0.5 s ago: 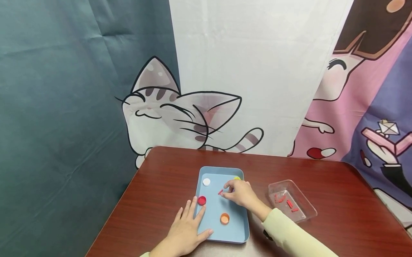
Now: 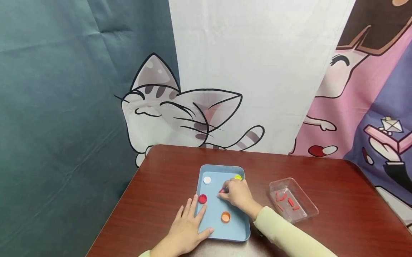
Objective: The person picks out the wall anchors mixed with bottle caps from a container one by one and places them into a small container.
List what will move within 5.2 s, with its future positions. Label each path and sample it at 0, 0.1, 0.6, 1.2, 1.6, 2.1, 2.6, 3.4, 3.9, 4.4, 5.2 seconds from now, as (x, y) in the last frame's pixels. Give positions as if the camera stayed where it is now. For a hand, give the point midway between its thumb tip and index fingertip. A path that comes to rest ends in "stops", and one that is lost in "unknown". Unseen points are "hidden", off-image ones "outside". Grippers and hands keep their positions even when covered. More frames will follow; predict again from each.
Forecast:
red plastic wall anchor: (222, 191) (222, 191) (223, 190) (222, 185) (225, 184) (233, 183) (251, 182) (279, 190) (287, 195) (286, 198) hidden
right hand: (221, 195) (220, 195) (221, 194) (222, 190) (224, 186) (233, 185) (251, 185) (279, 193) (290, 199) (285, 197) (243, 189)

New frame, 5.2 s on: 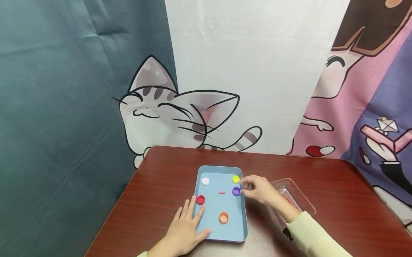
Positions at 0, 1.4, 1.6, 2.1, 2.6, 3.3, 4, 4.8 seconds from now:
red plastic wall anchor: (222, 193) (222, 193) (222, 193) (222, 193) (221, 193) (221, 192) (222, 189) (247, 184)
right hand: (241, 190) (222, 193) (221, 193) (221, 195) (221, 195) (221, 196) (222, 191) (246, 185)

